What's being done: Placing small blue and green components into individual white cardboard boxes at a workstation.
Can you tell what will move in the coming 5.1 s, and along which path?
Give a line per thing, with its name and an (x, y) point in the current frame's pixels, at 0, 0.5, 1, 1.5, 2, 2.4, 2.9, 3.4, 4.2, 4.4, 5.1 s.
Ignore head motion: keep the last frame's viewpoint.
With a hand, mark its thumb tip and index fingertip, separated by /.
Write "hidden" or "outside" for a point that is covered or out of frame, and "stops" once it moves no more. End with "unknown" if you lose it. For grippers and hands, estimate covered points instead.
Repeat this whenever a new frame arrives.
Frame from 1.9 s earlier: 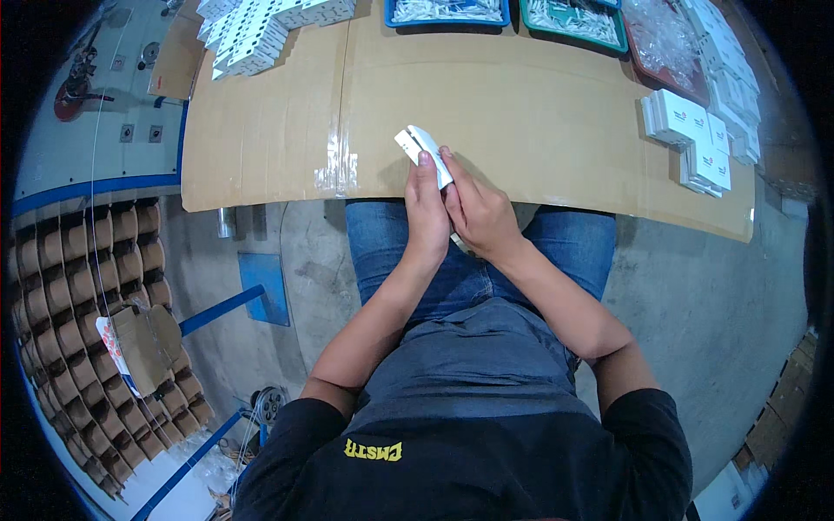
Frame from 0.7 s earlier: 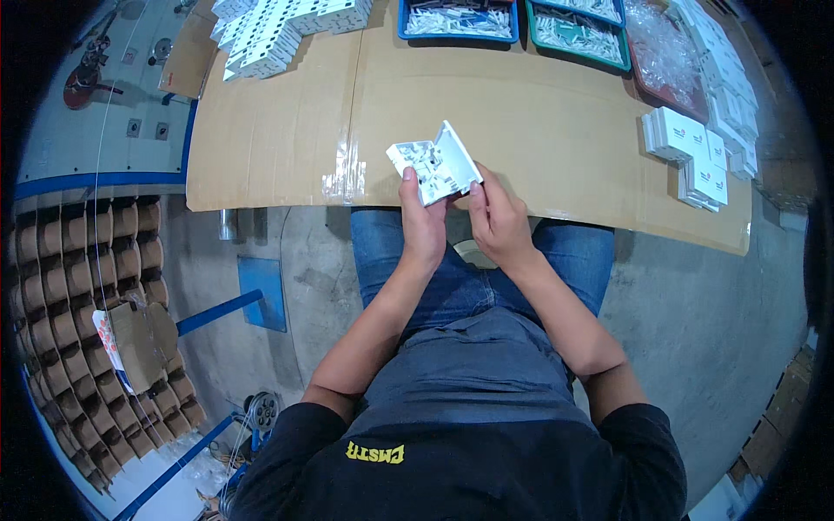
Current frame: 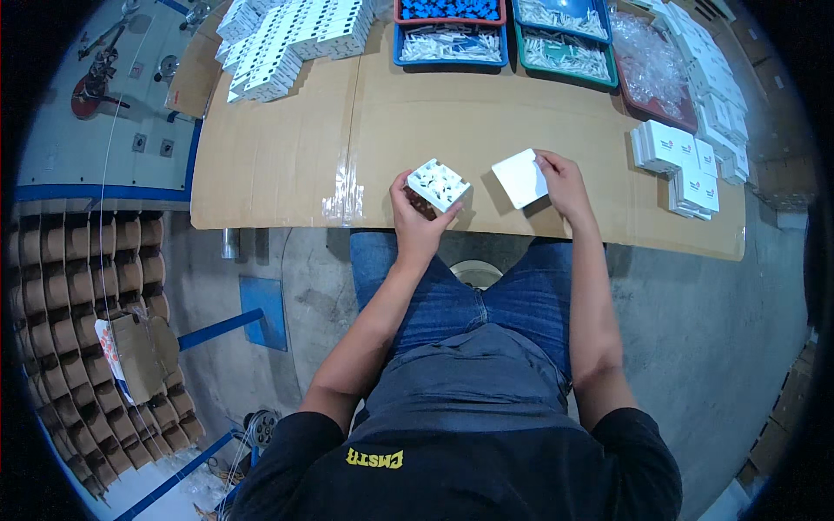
white square switch base: (438, 185) (465, 174) (467, 157) (469, 150) stops
white square cover plate: (520, 178) (524, 149) (532, 163) (535, 155) stops
small clear plastic bag: hidden hidden hidden hidden hidden hidden hidden (660, 25) (599, 131) (559, 154) (507, 165)
left hand: (457, 206)/(404, 168) (460, 205)/(430, 159) (474, 185)/(439, 157) (472, 191)/(429, 155) (474, 194)/(430, 152) (469, 202)/(427, 157) (469, 208)/(428, 162) (472, 202)/(429, 159) (565, 152)/(556, 127) (549, 144)/(548, 139) (483, 163)/(488, 164)
right hand: (534, 155)/(528, 150) (525, 174)/(530, 155) (531, 187)/(536, 168) (537, 183)/(545, 163) (647, 64)/(647, 57) (658, 40)/(653, 35) (653, 39)/(654, 29) (666, 25)/(667, 26) (614, 127)/(614, 102) (577, 154)/(577, 127) (528, 162)/(524, 158)

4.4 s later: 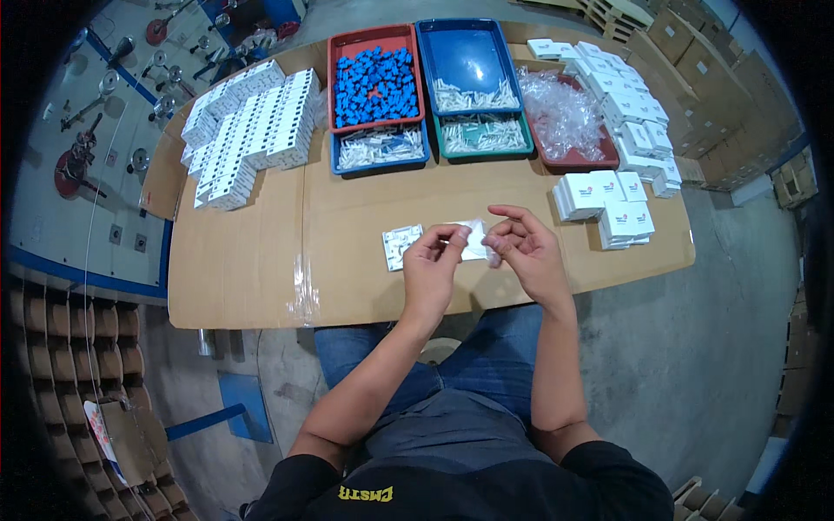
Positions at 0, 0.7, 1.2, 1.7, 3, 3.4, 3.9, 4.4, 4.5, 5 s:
small clear plastic bag: (477, 241) (434, 259) (425, 274) (419, 268) (410, 276) (413, 275) (410, 270) (415, 278) (412, 276) (424, 295)
left hand: (466, 234)/(466, 229) (412, 262)/(418, 261) (416, 271)/(422, 268) (427, 280)/(425, 275) (392, 269)/(399, 269) (403, 271)/(406, 268) (410, 274)/(393, 261) (421, 293)/(410, 268) (417, 290)/(404, 266) (435, 309)/(414, 278)
right hand: (492, 238)/(490, 212) (452, 253)/(450, 249) (429, 281)/(425, 264) (436, 264)/(433, 256) (426, 277)/(423, 270) (430, 272)/(422, 266) (430, 270)/(424, 264) (422, 279)/(422, 270) (427, 273)/(425, 262) (423, 270)/(415, 273)

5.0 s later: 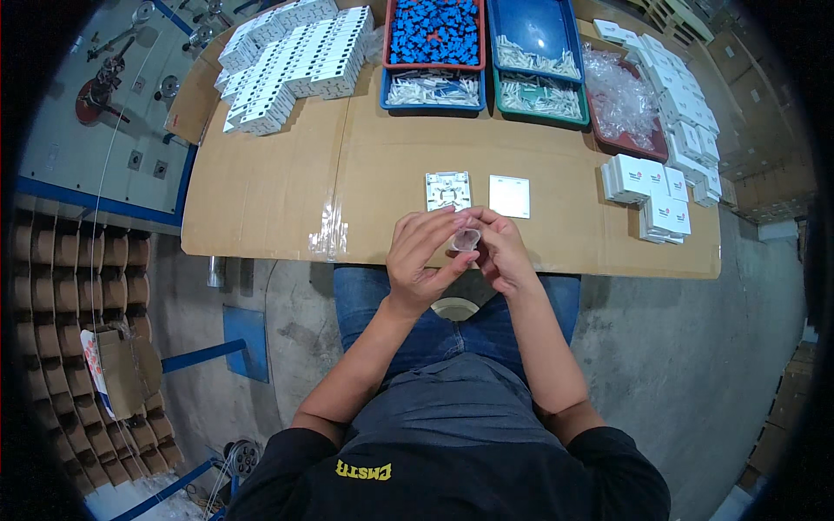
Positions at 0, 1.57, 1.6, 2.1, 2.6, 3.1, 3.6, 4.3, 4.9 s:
small clear plastic bag: (465, 240) (412, 208) (413, 208) (419, 212) (420, 215) (422, 213) (418, 208) (426, 198) (419, 206)
small white plastic piece: hidden hidden hidden hidden hidden hidden (519, 94) (431, 192) hidden
left hand: (476, 256)/(461, 218) (426, 212)/(415, 191) (427, 210)/(416, 190) (432, 214)/(418, 197) (435, 217)/(420, 198) (437, 214)/(422, 196) (433, 208)/(418, 191) (435, 209)/(423, 184) (434, 209)/(419, 193)
right hand: (467, 215)/(457, 217) (511, 173)/(502, 173) (523, 160)/(516, 158) (538, 65)/(536, 62) (541, 65)/(539, 65) (535, 68)/(540, 67) (517, 85)/(514, 85) (436, 189)/(436, 187) (454, 165)/(451, 168)

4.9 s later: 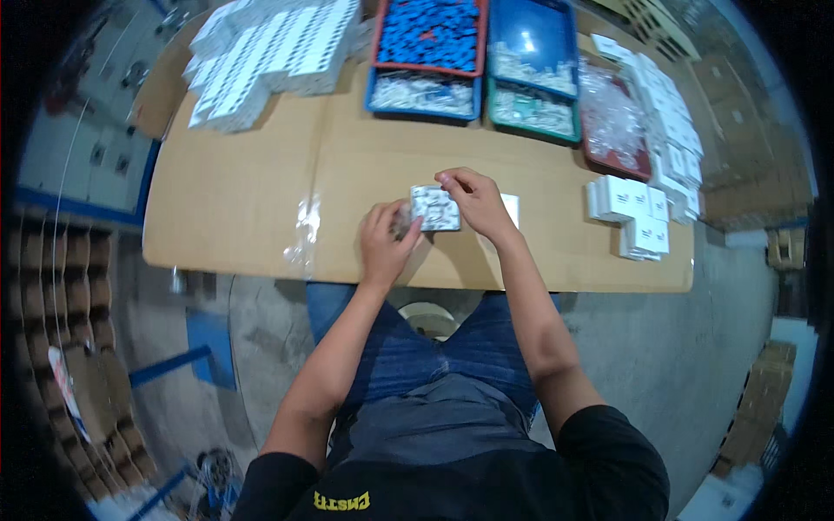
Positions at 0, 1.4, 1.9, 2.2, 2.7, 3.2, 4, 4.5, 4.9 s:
small white plastic piece: hidden (519, 136) (425, 215) hidden hidden hidden hidden hidden hidden
right hand: (445, 178)/(441, 180) (526, 140)/(524, 134) (433, 215)/(435, 210) (427, 209)/(426, 210) (414, 202)/(411, 213) (428, 182)/(426, 182) (446, 89)/(451, 90) (446, 88)/(451, 86) (448, 169)/(450, 167)

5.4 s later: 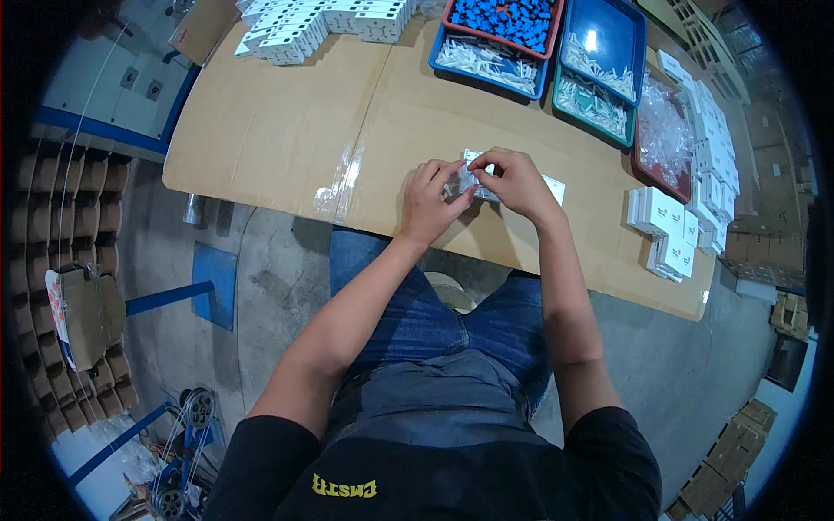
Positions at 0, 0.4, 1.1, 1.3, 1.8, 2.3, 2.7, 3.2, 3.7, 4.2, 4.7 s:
small white plastic piece: hidden hidden hidden hidden hidden hidden hidden (481, 172) (461, 177) hidden hidden
right hand: (477, 173)/(475, 169) (472, 173)/(469, 167) (458, 165)/(458, 178) (456, 165)/(458, 177) (461, 160)/(457, 178) (587, 112)/(588, 110) (596, 100)/(598, 94) (493, 168)/(492, 163) (470, 176)/(465, 176) (469, 166)/(464, 171) (465, 166)/(457, 176)

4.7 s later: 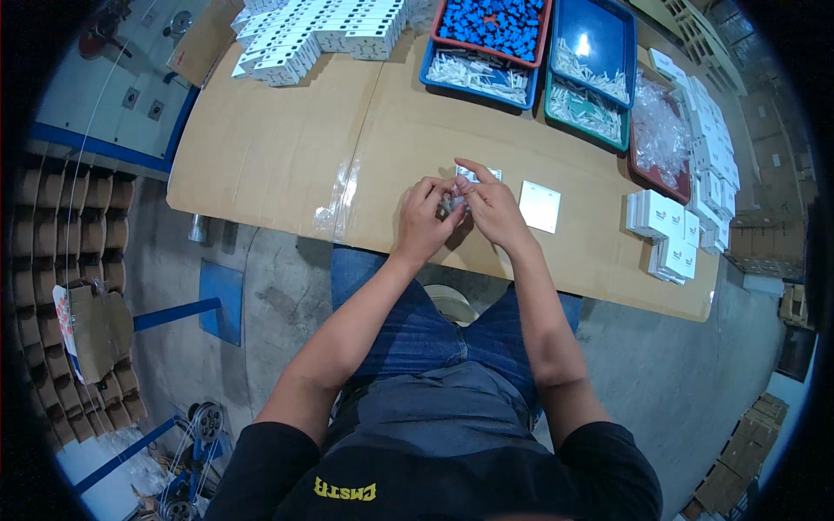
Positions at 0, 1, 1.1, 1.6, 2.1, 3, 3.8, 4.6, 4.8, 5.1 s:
small clear plastic bag: (451, 203) (438, 196) (437, 198) (441, 196) (449, 192) (454, 198) (481, 217) (486, 219) (483, 218) (486, 227)
small white plastic piece: hidden hidden hidden (625, 76) (479, 178) (463, 195) hidden hidden hidden hidden
left hand: (462, 207)/(455, 187) (451, 198)/(436, 178) (450, 201)/(435, 181) (460, 200)/(441, 182) (461, 200)/(444, 180) (461, 205)/(451, 180) (477, 202)/(479, 191) (470, 202)/(475, 196) (470, 204)/(474, 199) (475, 209)/(477, 203)
right hand: (459, 181)/(453, 190) (618, 98)/(619, 95) (622, 88)/(624, 86) (630, 79)/(633, 79) (494, 179)/(497, 173) (468, 196)/(472, 192) (501, 215)/(501, 201) (502, 209)/(502, 202) (501, 209)/(502, 203) (497, 214)/(497, 209)

